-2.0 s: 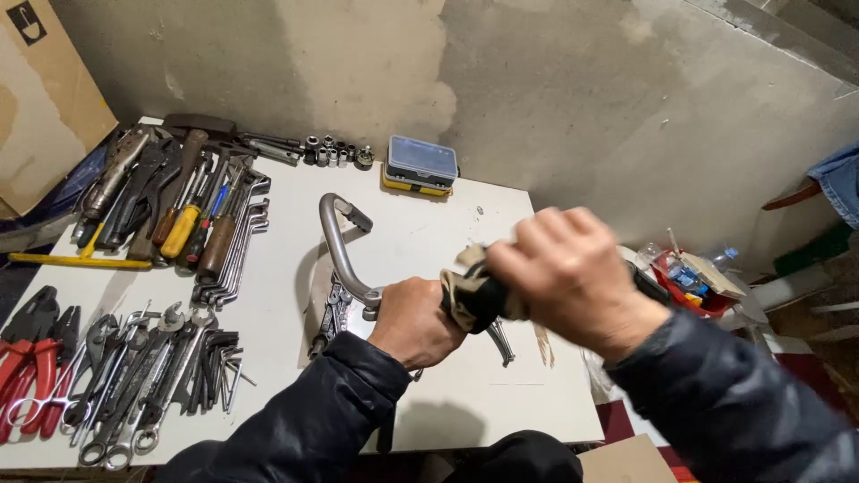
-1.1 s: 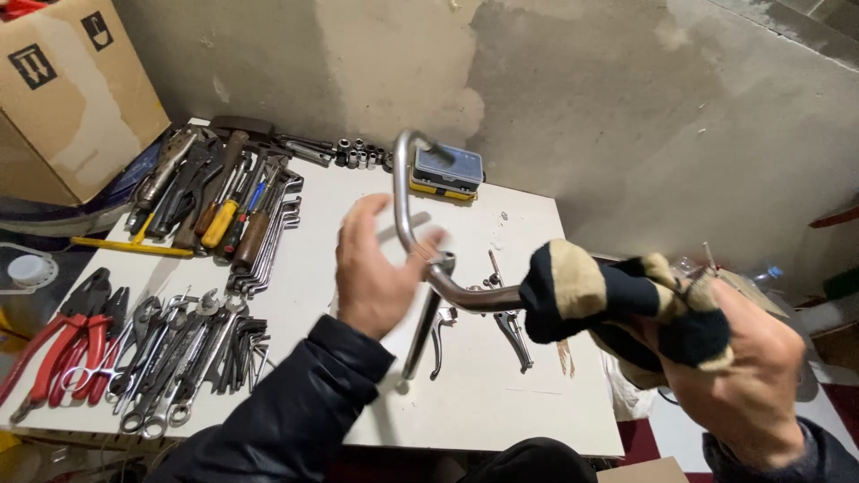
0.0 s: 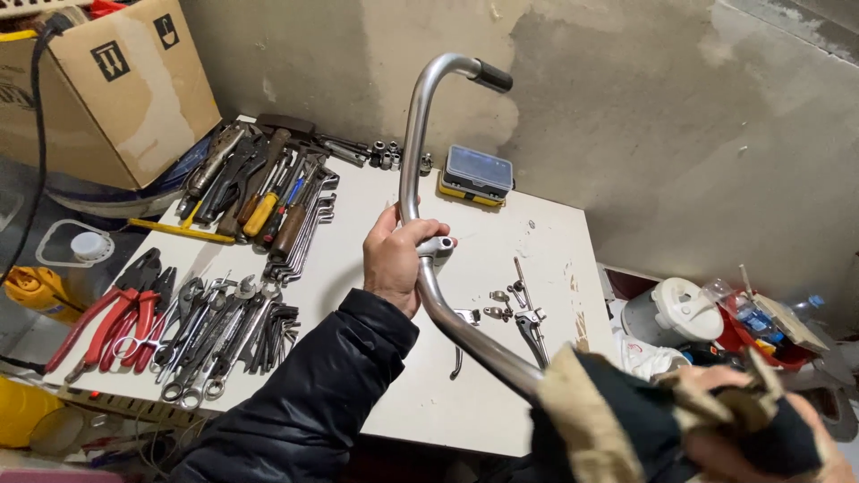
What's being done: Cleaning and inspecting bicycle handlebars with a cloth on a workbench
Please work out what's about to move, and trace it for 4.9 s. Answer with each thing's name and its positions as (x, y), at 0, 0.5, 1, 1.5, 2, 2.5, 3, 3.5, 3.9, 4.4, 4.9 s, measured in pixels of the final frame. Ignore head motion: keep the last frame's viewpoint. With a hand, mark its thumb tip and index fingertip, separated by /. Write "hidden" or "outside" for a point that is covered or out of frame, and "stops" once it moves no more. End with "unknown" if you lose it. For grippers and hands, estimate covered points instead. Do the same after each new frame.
silver bicycle handlebar with stem and black grips: (429, 248) (414, 251) (453, 288) (483, 281) (490, 272) (473, 266) (488, 278) (491, 284) (488, 279) (494, 286) (484, 282)
black and beige striped cloth: (651, 423) (596, 325) (495, 253) (523, 246) (544, 266) (589, 281) (500, 311) (502, 308) (603, 296) (513, 309) (622, 311)
left hand: (434, 225)/(425, 208) (429, 225)/(447, 228) (474, 258)/(481, 280) (453, 271)/(488, 278) (473, 257)/(487, 269) (465, 243)/(478, 248) (482, 257)/(487, 278) (490, 258)/(489, 274) (484, 254)/(485, 264) (491, 261)/(491, 269) (483, 252)/(488, 261)
right hand: (673, 415)/(646, 378) (620, 292)/(589, 287) (506, 223)/(498, 228) (526, 211)/(532, 222) (554, 229)/(555, 235) (552, 267)/(609, 242) (519, 305)/(517, 278) (518, 304)/(521, 290) (630, 291)/(630, 282) (534, 299)/(532, 292) (647, 339)/(644, 298)

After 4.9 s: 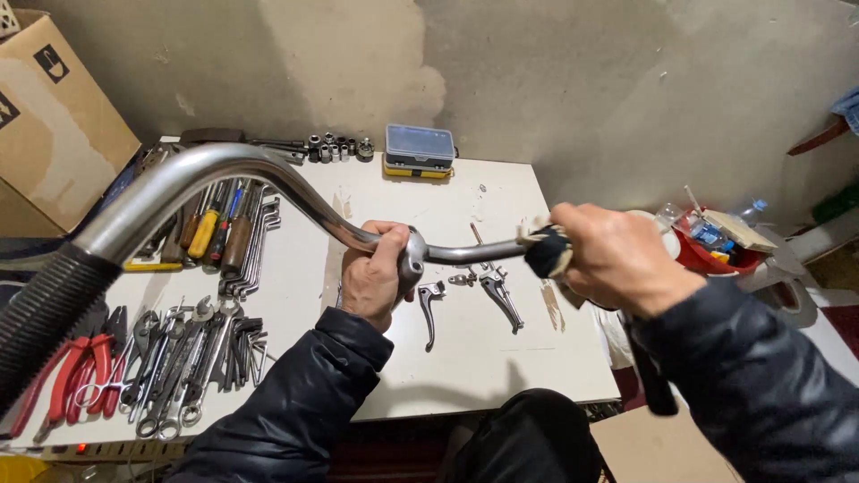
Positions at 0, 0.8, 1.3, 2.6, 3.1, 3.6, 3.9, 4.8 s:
silver bicycle handlebar with stem and black grips: (413, 252) (420, 247) (402, 246) (401, 245) (403, 248) (406, 250) (394, 239) (408, 255)
black and beige striped cloth: (548, 251) (601, 253) (631, 319) (591, 232) (501, 240) (432, 237) (460, 290) (434, 258)
left hand: (403, 224)/(413, 232) (407, 225)/(411, 228) (390, 222)/(399, 222) (384, 223)/(389, 225) (388, 225)/(395, 227) (390, 223)/(397, 226) (378, 218)/(386, 220) (398, 235)/(402, 241)
right hand: (573, 272)/(564, 235) (595, 259)/(615, 230) (629, 313)/(621, 296) (580, 225)/(590, 219) (522, 215)/(520, 213) (433, 238)/(431, 225) (457, 290)/(461, 279) (440, 236)/(422, 235)

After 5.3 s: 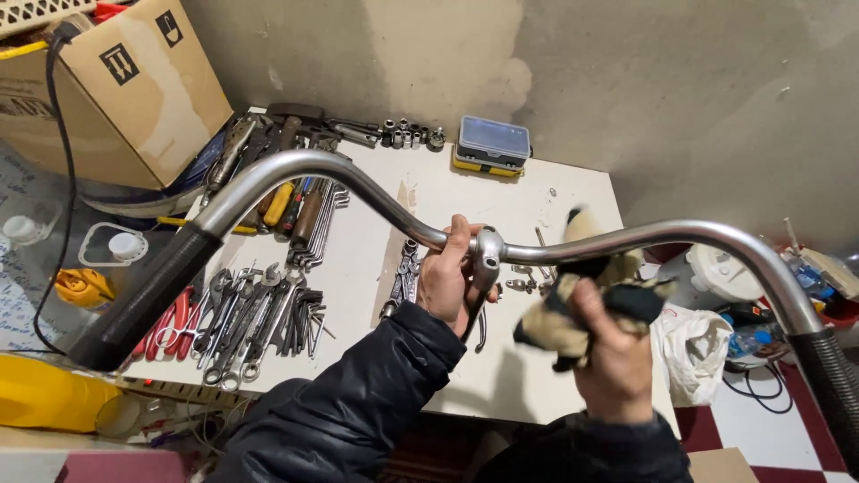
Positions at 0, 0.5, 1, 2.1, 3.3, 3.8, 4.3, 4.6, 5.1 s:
silver bicycle handlebar with stem and black grips: (487, 250) (497, 255) (505, 265) (494, 258) (515, 280) (507, 268) (491, 259) (484, 261) (498, 278)
black and beige striped cloth: (591, 302) (719, 401) (704, 416) (704, 422) (727, 457) (713, 454) (677, 437) (667, 418) (691, 383)
left hand: (456, 216)/(491, 230) (459, 220)/(495, 234) (488, 233)/(507, 245) (512, 270)/(501, 249) (529, 300)/(527, 292) (508, 258)/(516, 279) (480, 291)/(460, 271) (424, 278)/(396, 257) (439, 301)/(430, 315)
right hand: (580, 291)/(589, 282) (710, 398)/(760, 360) (698, 411)/(700, 377) (695, 396)/(725, 341) (717, 434)/(726, 391) (703, 430)/(738, 383) (666, 413)/(693, 369) (661, 402)/(684, 360) (695, 372)/(717, 343)

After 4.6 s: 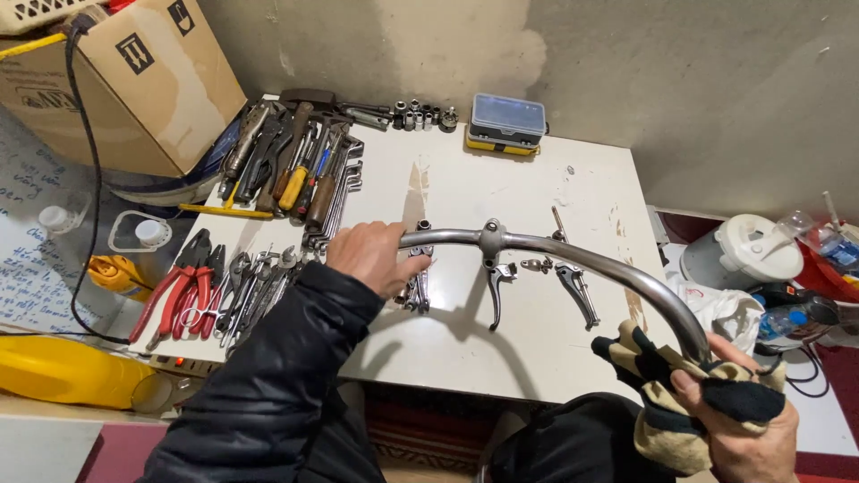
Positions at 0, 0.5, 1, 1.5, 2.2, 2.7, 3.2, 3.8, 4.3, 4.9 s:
silver bicycle handlebar with stem and black grips: (493, 239) (508, 257) (553, 221) (588, 241) (598, 248) (578, 225) (602, 249) (605, 250) (612, 237) (622, 250)
black and beige striped cloth: (685, 396) (712, 361) (710, 294) (633, 245) (630, 242) (644, 231) (656, 235) (653, 229) (696, 234) (818, 208)
left hand: (432, 257)/(405, 237) (449, 280)/(439, 294) (499, 278)/(488, 299) (533, 300)/(518, 320) (580, 207)/(593, 260) (554, 203)/(568, 235) (589, 215)/(596, 245) (594, 211)/(577, 269) (593, 218)/(594, 267) (608, 210)/(615, 257)
right hand: (678, 379)/(704, 336) (717, 349)/(741, 320) (783, 294)/(728, 285) (627, 259)/(632, 230) (637, 239)/(618, 238) (609, 227)/(592, 212) (639, 247)/(614, 230) (642, 243)/(613, 215) (654, 217)/(651, 226) (844, 166)/(809, 152)

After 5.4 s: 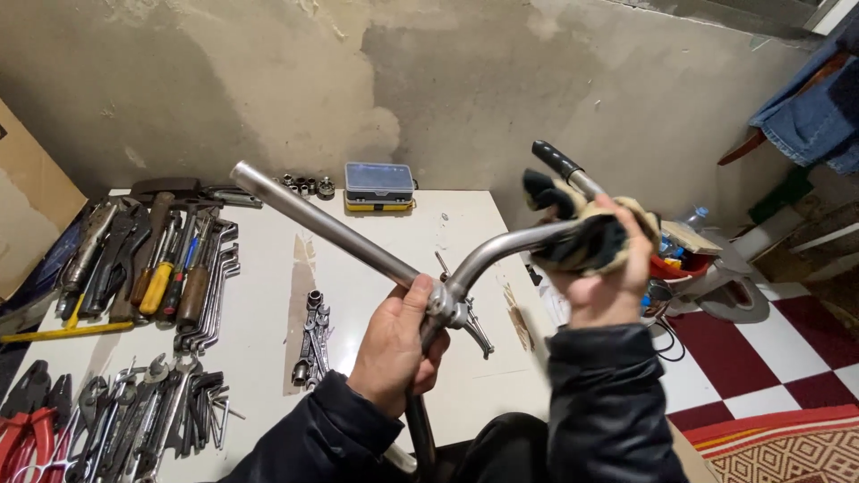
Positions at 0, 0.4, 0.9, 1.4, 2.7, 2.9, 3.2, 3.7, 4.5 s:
silver bicycle handlebar with stem and black grips: (444, 303) (450, 305) (442, 310) (434, 331) (421, 316) (417, 314) (428, 316) (419, 309) (371, 284)
black and beige striped cloth: (587, 231) (594, 231) (564, 250) (582, 246) (592, 240) (593, 263) (599, 256) (579, 230) (526, 252)
left hand: (424, 272)/(450, 317) (430, 274)/(449, 313) (426, 279)/(450, 324) (433, 299)/(437, 324) (412, 283)/(426, 288) (408, 284)/(419, 287) (420, 288)/(424, 301) (460, 328)/(426, 297) (413, 303)/(385, 269)
right hand: (598, 198)/(573, 190) (593, 195)/(588, 206) (567, 211)/(542, 208) (560, 260)/(559, 256) (633, 214)/(587, 200) (611, 229)/(594, 241) (596, 241)/(583, 225) (551, 231)/(569, 217) (519, 235)/(513, 230)

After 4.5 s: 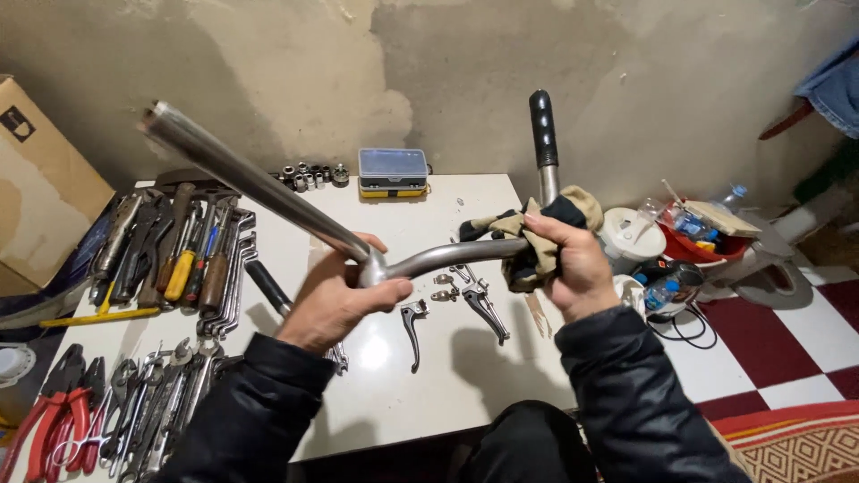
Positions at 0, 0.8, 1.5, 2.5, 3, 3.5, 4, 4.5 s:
silver bicycle handlebar with stem and black grips: (374, 270) (351, 280) (396, 280) (403, 288) (394, 260) (401, 282) (401, 281) (400, 288)
black and beige striped cloth: (537, 235) (536, 255) (473, 271) (451, 271) (470, 260) (498, 230) (447, 261) (532, 206)
left hand: (414, 289)/(388, 255) (393, 297)/(369, 266) (431, 281)/(404, 264) (396, 256)/(402, 269) (407, 251)/(403, 243) (387, 246)/(395, 247) (389, 256)/(392, 268) (390, 246)/(407, 267)
right hand: (529, 217)/(523, 212) (511, 238)/(520, 237) (490, 231)/(483, 260) (426, 272)/(434, 240) (443, 235)/(450, 226) (503, 204)/(510, 206) (430, 249)/(430, 237) (575, 209)/(557, 188)

